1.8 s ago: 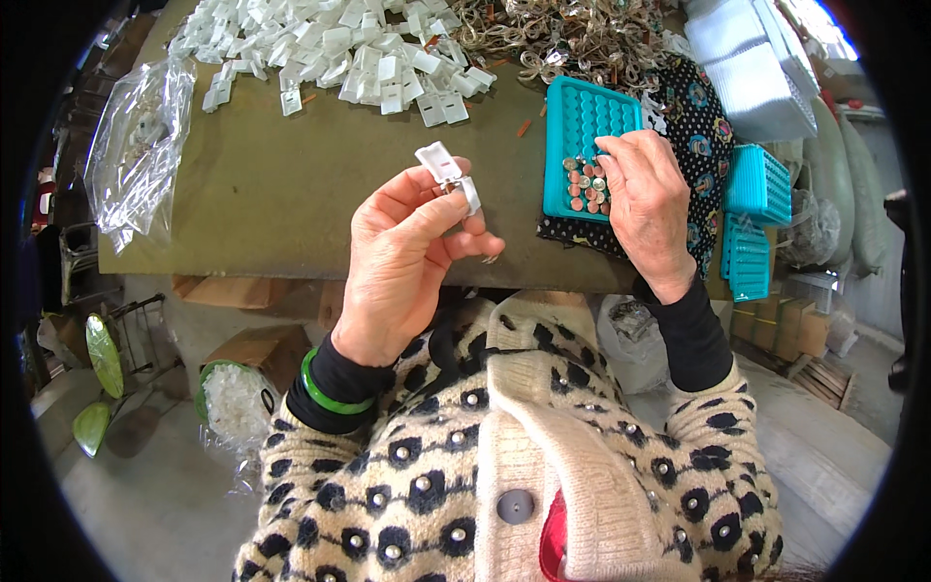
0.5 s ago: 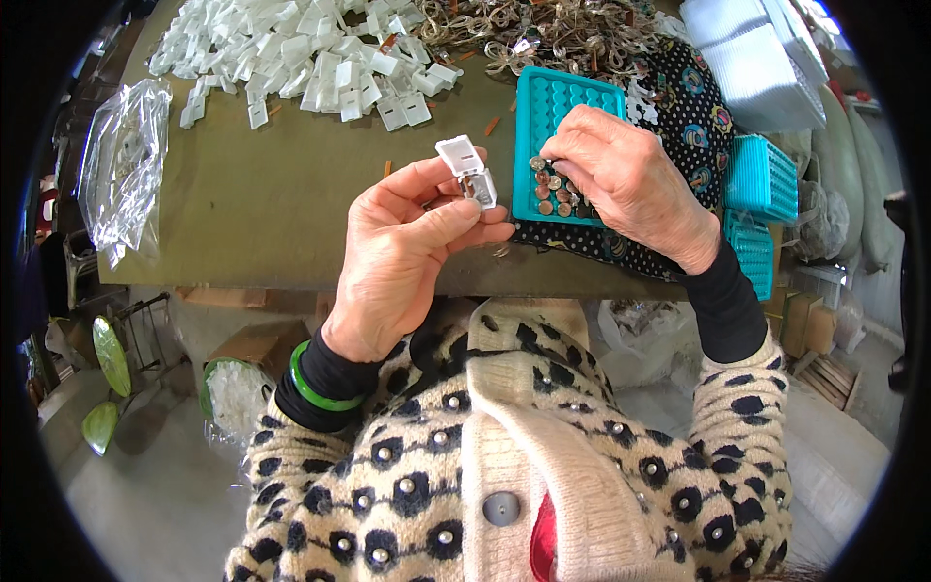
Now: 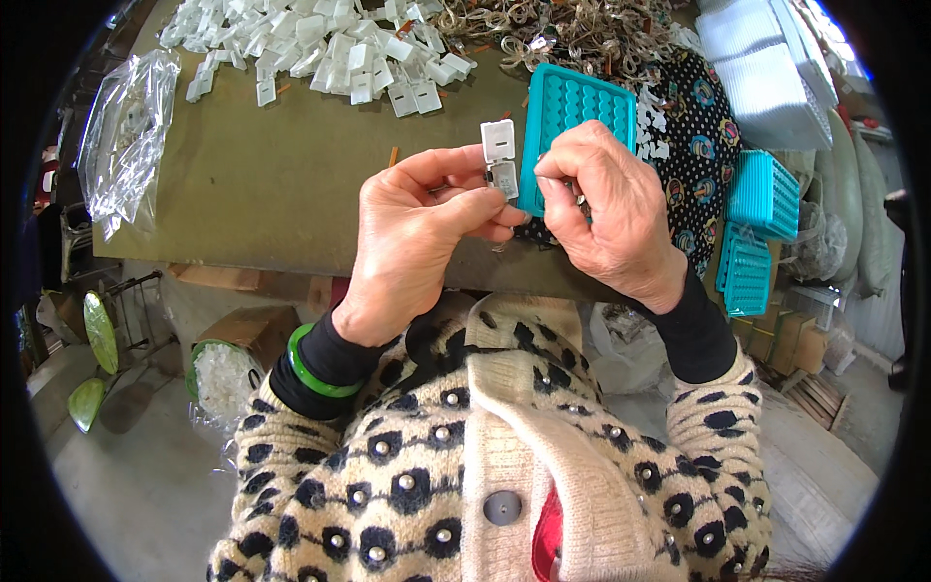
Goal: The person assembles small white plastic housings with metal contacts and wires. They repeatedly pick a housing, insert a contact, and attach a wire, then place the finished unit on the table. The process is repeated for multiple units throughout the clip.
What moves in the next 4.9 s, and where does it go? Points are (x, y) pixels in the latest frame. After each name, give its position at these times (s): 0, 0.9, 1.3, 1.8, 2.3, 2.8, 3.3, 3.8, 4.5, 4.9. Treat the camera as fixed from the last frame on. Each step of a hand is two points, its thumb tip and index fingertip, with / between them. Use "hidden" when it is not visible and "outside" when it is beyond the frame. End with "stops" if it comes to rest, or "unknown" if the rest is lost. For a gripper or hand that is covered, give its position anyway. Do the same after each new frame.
white hinged plastic housing with key ring: (500, 160) (464, 131) (423, 120) (415, 123) (413, 124) (445, 152) (440, 158) (432, 154) (457, 155) (483, 157)
small silver button battery: (542, 177) (512, 208) (512, 208) hidden hidden hidden hidden hidden (474, 176) (473, 173)
left hand: (493, 192)/(495, 156) (463, 162)/(463, 129) (422, 152)/(422, 117) (415, 156)/(414, 121) (415, 155)/(415, 122) (437, 180)/(444, 150) (435, 190)/(436, 155) (429, 187)/(433, 153) (447, 188)/(453, 151) (469, 191)/(475, 153)
right hand: (551, 176)/(555, 170) (527, 255)/(532, 246) (521, 246)/(527, 242) (509, 230)/(520, 226) (498, 170)/(500, 166) (526, 203)/(522, 190) (506, 233)/(513, 224) (507, 225)/(522, 226) (505, 173)/(496, 166) (513, 193)/(491, 168)

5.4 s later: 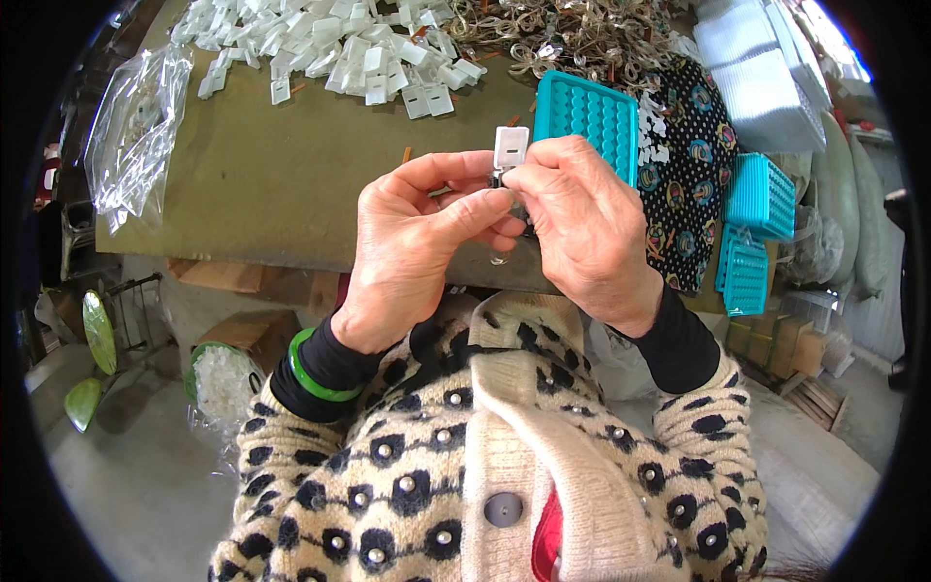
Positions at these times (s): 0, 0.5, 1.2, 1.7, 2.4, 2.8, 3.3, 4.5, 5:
white hinged plastic housing with key ring: (509, 160) (491, 164) (499, 156) (494, 168) (500, 189) (513, 190) (519, 195) (458, 184) (496, 206)
small silver button battery: (493, 175) (496, 179) (499, 177) hidden hidden (507, 206) (519, 209) hidden hidden
small silver button battery: hidden (553, 162) (513, 165) (492, 184) (502, 192) (508, 197) (515, 199) hidden hidden
left hand: (497, 193)/(497, 162) (476, 174)/(491, 159) (470, 178)/(492, 143) (467, 189)/(479, 158) (479, 219)/(488, 184) (481, 201)/(499, 174) (497, 214)/(499, 188) (434, 182)/(446, 154) (485, 196)/(485, 183)
right hand: (523, 197)/(518, 176) (568, 171)/(567, 158) (527, 170)/(527, 155) (510, 182)/(508, 171) (501, 203)/(506, 134) (535, 170)/(533, 141) (532, 175)/(541, 165) (656, 188)/(657, 178) (636, 213)/(639, 213)

